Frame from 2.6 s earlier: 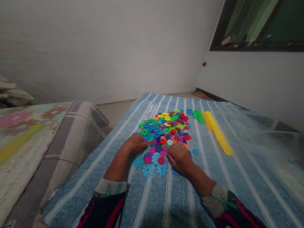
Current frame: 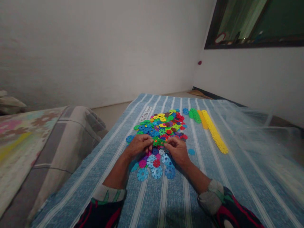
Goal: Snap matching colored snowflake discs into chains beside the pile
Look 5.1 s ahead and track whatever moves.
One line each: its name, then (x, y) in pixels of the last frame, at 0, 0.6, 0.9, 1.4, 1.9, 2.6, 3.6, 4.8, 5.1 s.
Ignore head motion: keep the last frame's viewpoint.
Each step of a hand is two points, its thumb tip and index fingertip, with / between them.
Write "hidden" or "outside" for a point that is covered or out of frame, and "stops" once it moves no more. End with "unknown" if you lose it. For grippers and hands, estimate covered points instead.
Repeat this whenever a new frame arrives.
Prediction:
green snowflake disc: (160, 143) (163, 142) (163, 144) (198, 118) (197, 119) (198, 122) stops
left hand: (155, 141)/(152, 145) (163, 142)/(161, 148) (165, 144)/(163, 151) (154, 139)/(152, 144) (152, 139)/(151, 144) (151, 146)/(143, 151) (147, 157)/(144, 154) (144, 161)/(138, 158) (142, 157)/(133, 155)
right hand: (165, 144)/(167, 146) (164, 143)/(166, 140) (164, 147)/(162, 143) (201, 119)/(197, 118) (202, 119)/(197, 118) (153, 165)/(153, 161) (146, 164)/(149, 158) (152, 158)/(152, 155) (149, 162)/(149, 158)

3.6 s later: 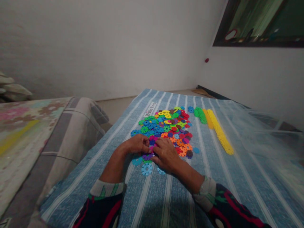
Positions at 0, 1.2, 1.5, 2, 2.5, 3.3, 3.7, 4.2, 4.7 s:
green snowflake disc: hidden (148, 158) (148, 158) (149, 158) (162, 144) (160, 145) (159, 146) (158, 146) (157, 140)
green snowflake disc: hidden hidden hidden hidden hidden hidden (153, 148) (154, 149) (154, 139)
left hand: (151, 152)/(148, 148) (148, 155)/(142, 152) (146, 152)/(137, 149) (146, 149)/(142, 149) (153, 151)/(148, 151) (155, 153)/(153, 153) (151, 150)/(147, 150) (153, 151)/(147, 149) (157, 141)/(152, 143)
right hand: (150, 158)/(153, 153) (156, 153)/(155, 150) (153, 157)/(153, 153) (150, 163)/(151, 155) (164, 145)/(169, 147) (162, 146)/(166, 149) (160, 147)/(163, 150) (160, 146)/(164, 150) (161, 141)/(163, 145)

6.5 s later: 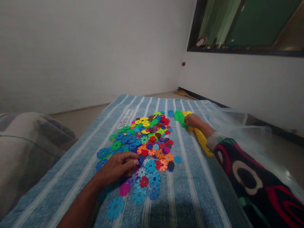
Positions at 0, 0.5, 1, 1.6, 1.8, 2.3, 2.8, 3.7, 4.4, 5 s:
green snowflake disc: hidden hidden hidden hidden hidden hidden (138, 155) (138, 155) (139, 156) (144, 151)
left hand: (140, 162)/(139, 163) (139, 162)/(138, 163) (139, 162)/(138, 164) (139, 163)/(138, 164) (138, 162)/(137, 164) (127, 153)/(126, 154) (123, 154)/(124, 153) (125, 160)/(125, 164) (126, 155)/(124, 150) (122, 151)/(123, 151)
right hand: (187, 124)/(184, 124) (187, 124)/(185, 123) (187, 125)/(188, 123) (186, 125)/(187, 123) (182, 127)/(183, 126) (153, 150)/(154, 148) (146, 160)/(148, 159) (149, 156)/(152, 158) (141, 155)/(144, 153) (151, 143)/(150, 145)

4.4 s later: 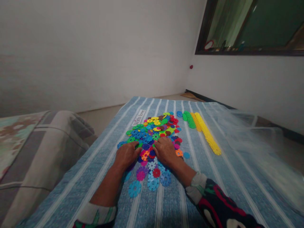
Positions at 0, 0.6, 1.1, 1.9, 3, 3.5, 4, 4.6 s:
green snowflake disc: (155, 145) (161, 140) (160, 140) (158, 144) (185, 116) (188, 119) hidden hidden
left hand: (140, 148)/(138, 143) (138, 143)/(138, 145) (143, 143)/(142, 141) (154, 147)/(152, 149) (152, 147)/(152, 151) stops
right hand: (153, 148)/(155, 147) (162, 138)/(161, 140) (160, 138)/(161, 142) (154, 145)/(152, 148) (187, 118)/(186, 118) (187, 121)/(191, 119) (190, 125)/(192, 122) (190, 123)/(195, 120)

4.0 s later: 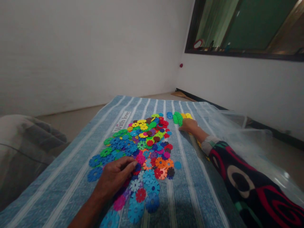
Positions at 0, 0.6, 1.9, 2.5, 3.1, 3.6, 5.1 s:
green snowflake disc: hidden hidden hidden hidden hidden (142, 170) (144, 162)
left hand: (137, 163)/(136, 168) (138, 163)/(137, 168) (140, 171)/(139, 169) (132, 185)/(130, 190) (130, 176)/(132, 179) (133, 174)/(130, 178) (137, 170)/(133, 172)
right hand: (181, 128)/(184, 125) (181, 127)/(186, 122) (144, 170)/(145, 167) (145, 172)/(147, 170) (144, 169)/(140, 167) (145, 173)/(144, 170) (146, 162)/(148, 165)

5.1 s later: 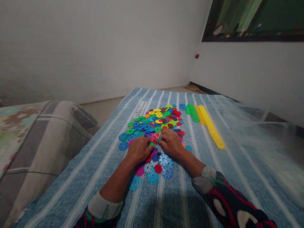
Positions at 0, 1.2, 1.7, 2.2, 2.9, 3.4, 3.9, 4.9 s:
green snowflake disc: (158, 141) (156, 141) (186, 112) (188, 111) (188, 111) (187, 111) hidden hidden
left hand: (153, 146)/(150, 148) (155, 142)/(153, 142) (151, 138)/(151, 140) (148, 137)/(149, 140) (147, 136)/(147, 140) (146, 136)/(146, 140) (138, 133)/(138, 135) (138, 137)/(136, 137)
right hand: (160, 141)/(162, 144) (157, 141)/(157, 144) (182, 115)/(182, 116) (190, 112)/(190, 112) (190, 112)/(190, 112) (190, 112)/(187, 112) (189, 113)/(187, 113) (180, 140)/(178, 142)

